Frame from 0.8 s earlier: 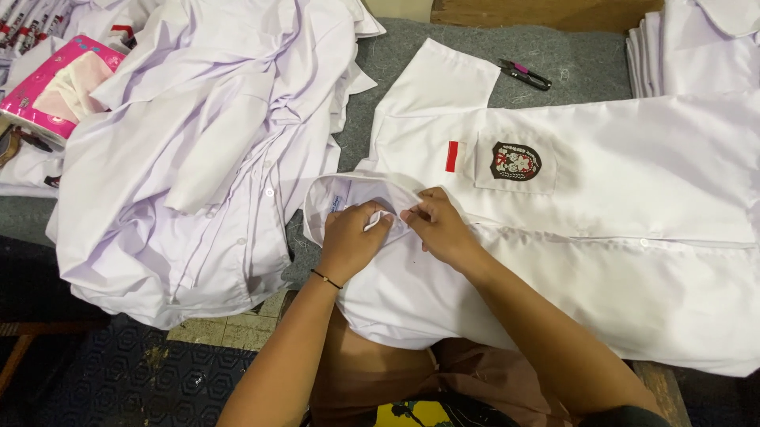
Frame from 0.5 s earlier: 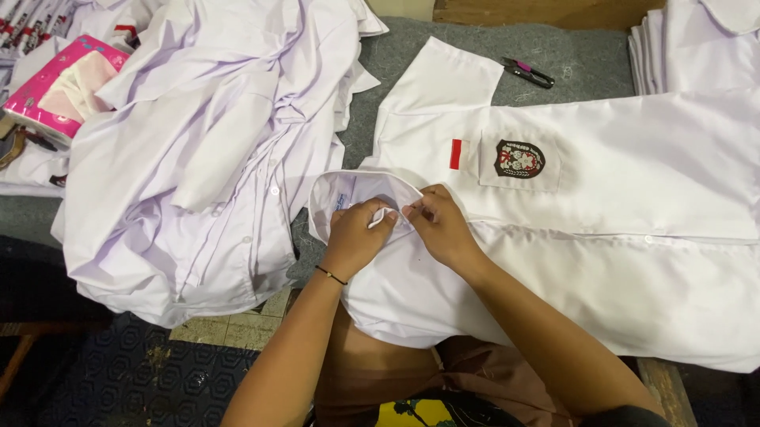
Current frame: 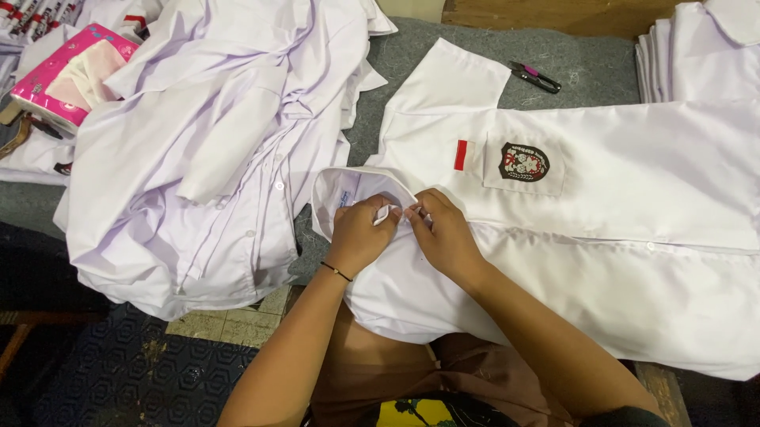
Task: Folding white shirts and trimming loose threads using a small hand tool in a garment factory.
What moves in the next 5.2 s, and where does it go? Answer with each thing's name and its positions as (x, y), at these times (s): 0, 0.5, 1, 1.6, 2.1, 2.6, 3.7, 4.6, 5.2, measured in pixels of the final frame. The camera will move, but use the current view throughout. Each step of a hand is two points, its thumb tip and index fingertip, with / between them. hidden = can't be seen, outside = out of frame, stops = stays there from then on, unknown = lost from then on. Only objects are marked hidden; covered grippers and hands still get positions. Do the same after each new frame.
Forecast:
left hand: (398, 212)/(395, 213) (398, 209)/(393, 213) (399, 202)/(401, 207) (361, 194)/(360, 183) (387, 221)/(399, 211) (389, 214)/(396, 211) (396, 214)/(397, 212) (396, 213)/(395, 212) (385, 210)/(388, 214)

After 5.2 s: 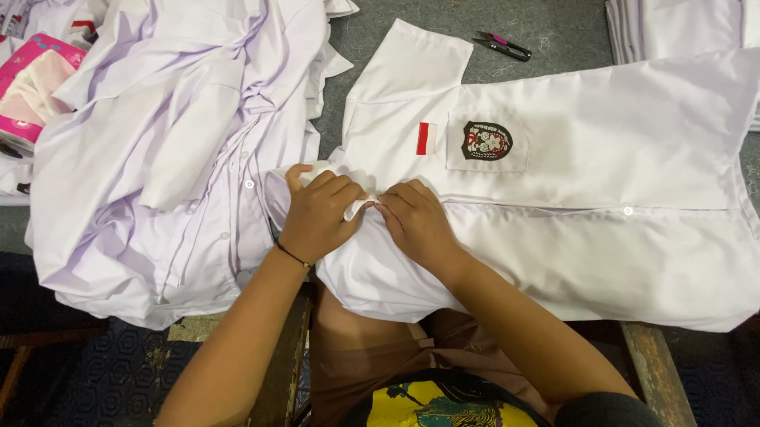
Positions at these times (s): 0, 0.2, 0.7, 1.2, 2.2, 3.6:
left hand: (358, 198)/(361, 202) (361, 208)/(362, 203) (368, 205)/(367, 209) (367, 205)/(366, 207) (360, 203)/(363, 207) (323, 220)/(320, 186)
right hand: (378, 203)/(379, 202) (379, 207)/(378, 204) (378, 206)/(380, 209) (376, 204)/(378, 192) (376, 210)/(378, 203) (473, 204)/(466, 200)

